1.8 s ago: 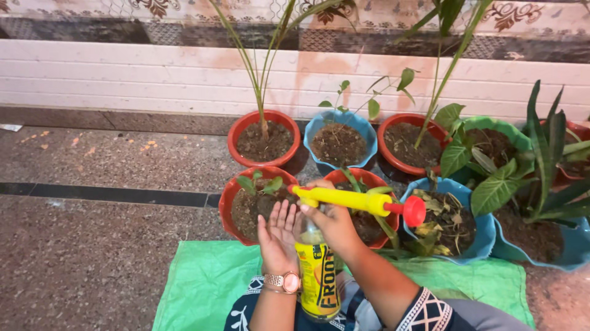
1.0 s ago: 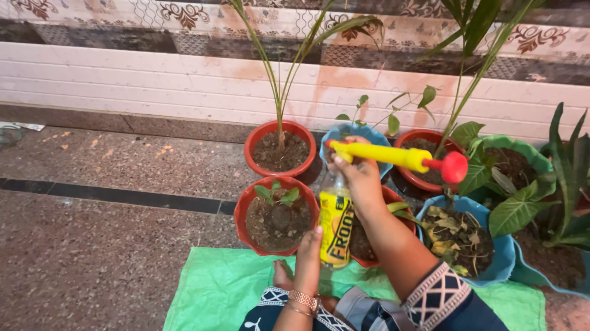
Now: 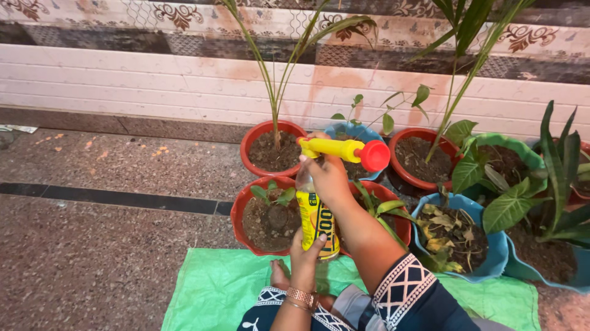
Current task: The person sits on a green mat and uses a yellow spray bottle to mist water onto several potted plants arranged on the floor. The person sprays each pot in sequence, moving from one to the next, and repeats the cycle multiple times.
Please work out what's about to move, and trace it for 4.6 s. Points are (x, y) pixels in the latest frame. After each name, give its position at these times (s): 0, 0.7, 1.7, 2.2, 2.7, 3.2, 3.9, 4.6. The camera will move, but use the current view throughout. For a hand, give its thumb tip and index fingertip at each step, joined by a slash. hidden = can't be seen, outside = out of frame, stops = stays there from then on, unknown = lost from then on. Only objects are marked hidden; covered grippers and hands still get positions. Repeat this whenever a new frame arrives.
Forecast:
yellow Frooti spray bottle with pump: (315, 204) (381, 208) (421, 227) (472, 250) (471, 250) (488, 250) (528, 255) (576, 280)
left hand: (324, 237)/(318, 224) (382, 254)/(365, 234) (417, 290)/(396, 246) (455, 305)/(434, 262) (451, 305)/(434, 263) (469, 307)/(443, 261) (505, 308)/(478, 259) outside/(510, 285)
right hand: (303, 159)/(308, 140) (387, 161)/(400, 146) (435, 182)/(450, 168) (504, 210)/(524, 196) (501, 208)/(521, 196) (525, 212)/(545, 199) (569, 215)/outside outside

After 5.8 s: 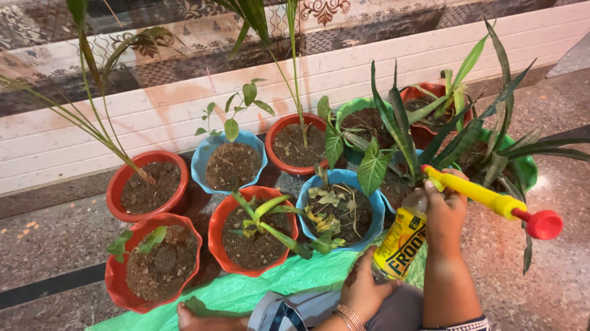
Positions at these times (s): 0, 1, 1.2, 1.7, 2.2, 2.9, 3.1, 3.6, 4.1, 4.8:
yellow Frooti spray bottle with pump: (409, 227) (468, 247) (464, 246) (454, 238) (427, 230) (406, 214) (387, 209) (376, 209) (363, 213) (332, 219)
left hand: (400, 283)/(371, 247) (453, 307)/(422, 263) (450, 304)/(419, 260) (443, 294)/(414, 255) (421, 285)/(394, 253) (402, 271)/(371, 241) (390, 264)/(355, 237) (380, 261)/(348, 238) (375, 270)/(337, 241) (349, 272)/(311, 249)
right hand: (429, 185)/(445, 171) (500, 203)/(522, 194) (497, 203)/(519, 192) (485, 196)/(507, 183) (445, 189)/(460, 176) (424, 168)/(438, 153) (402, 163)/(413, 147) (387, 165)/(400, 150) (369, 168)/(380, 150) (331, 174)/(339, 154)

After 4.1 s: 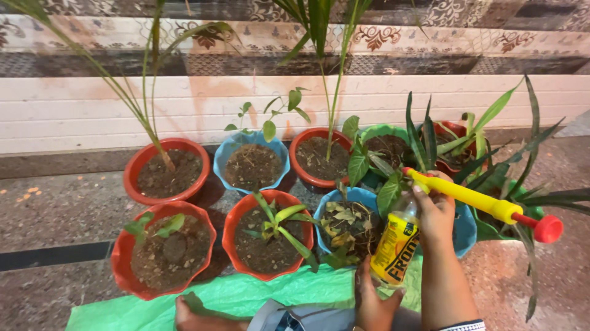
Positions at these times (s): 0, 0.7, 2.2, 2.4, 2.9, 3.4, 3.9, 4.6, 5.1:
yellow Frooti spray bottle with pump: (401, 232) (370, 232) (360, 270) (358, 270) (304, 293) (305, 292) (297, 291) (222, 288) (225, 289)
left hand: (403, 290)/(367, 255) (378, 287)/(340, 258) (360, 324)/(324, 295) (355, 330)/(323, 297) outside/(293, 294) outside/(294, 300) (322, 322)/(296, 297) (249, 295)/(234, 283) (251, 296)/(237, 284)
right hand: (416, 188)/(429, 173) (379, 188)/(389, 170) (374, 224)/(384, 214) (372, 225)/(382, 214) (298, 245)/(303, 229) (295, 250)/(299, 230) (281, 256)/(283, 237) (188, 260)/(184, 243) (189, 262)/(186, 244)

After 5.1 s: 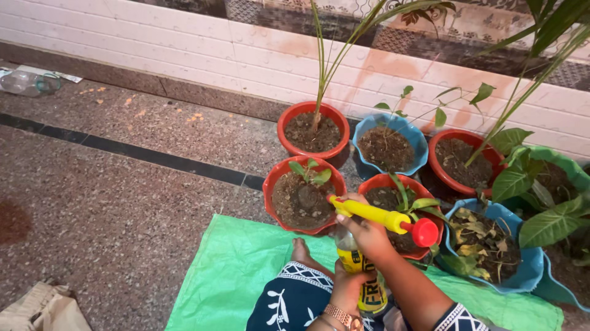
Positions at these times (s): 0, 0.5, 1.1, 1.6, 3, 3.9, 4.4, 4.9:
yellow Frooti spray bottle with pump: (356, 256) (368, 188) (348, 198) (349, 197) (413, 204) (494, 228) (493, 232) (556, 277)
left hand: (372, 272)/(357, 256) (363, 218)/(351, 212) (363, 228)/(346, 218) (362, 228)/(346, 218) (418, 252)/(393, 222) (480, 288)/(454, 238) (479, 291)/(454, 241) (517, 330)/(503, 271)
right hand: (339, 219)/(341, 202) (374, 140)/(385, 122) (343, 155)/(351, 141) (345, 155)/(353, 140) (428, 159)/(442, 146) (528, 186)/(549, 176) (526, 189)/(549, 179) outside

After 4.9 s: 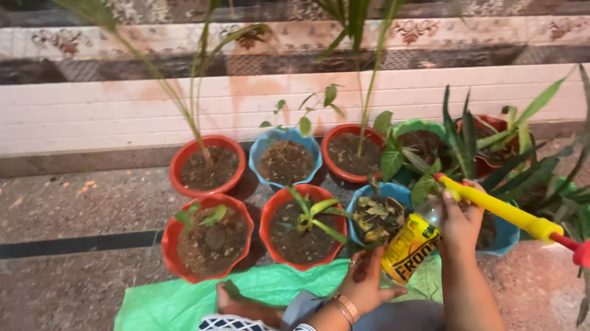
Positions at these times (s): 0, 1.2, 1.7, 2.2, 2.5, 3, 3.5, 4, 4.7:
yellow Frooti spray bottle with pump: (419, 234) (450, 225) (518, 255) (512, 260) (511, 260) (542, 264) (537, 282) (541, 278) (505, 251)
left hand: (406, 292)/(385, 244) (442, 283)/(415, 234) (522, 308)/(484, 274) (513, 315)/(475, 277) (508, 313)/(474, 277) (525, 319)/(487, 271) (524, 322)/(496, 288) (526, 318)/(494, 286) (513, 288)/(476, 267)
right hand: (445, 192)/(463, 178) (471, 183)/(489, 170) (540, 207)/(561, 191) (538, 217)/(558, 206) (538, 219)/(560, 207) outside (578, 248)/outside (583, 250)/outside (521, 212)/(538, 198)

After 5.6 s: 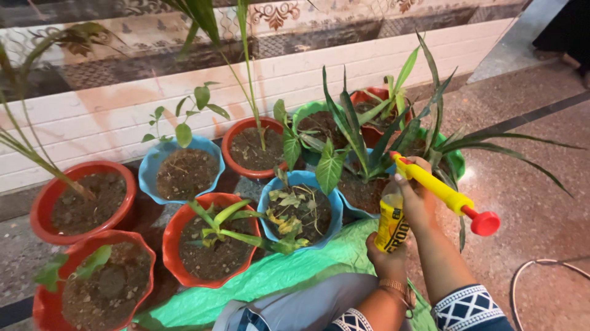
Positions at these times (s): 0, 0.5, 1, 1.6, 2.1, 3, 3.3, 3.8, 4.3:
yellow Frooti spray bottle with pump: (394, 211) (359, 207) (350, 215) (325, 223) (306, 241) (296, 233) (271, 219) (267, 225) (257, 239)
left hand: (408, 241)/(377, 231) (371, 253)/(344, 234) (362, 248)/(337, 236) (336, 275)/(302, 259) (306, 293)/(286, 277) (300, 294)/(276, 273) (262, 279)/(256, 257) (267, 278)/(258, 259) (260, 289)/(253, 268)
right hand: (397, 176)/(408, 159) (354, 161)/(361, 143) (341, 172)/(347, 156) (326, 177)/(333, 159) (303, 197)/(309, 182) (292, 187)/(301, 168) (267, 171)/(275, 157) (259, 177)/(265, 162) (244, 188)/(252, 169)

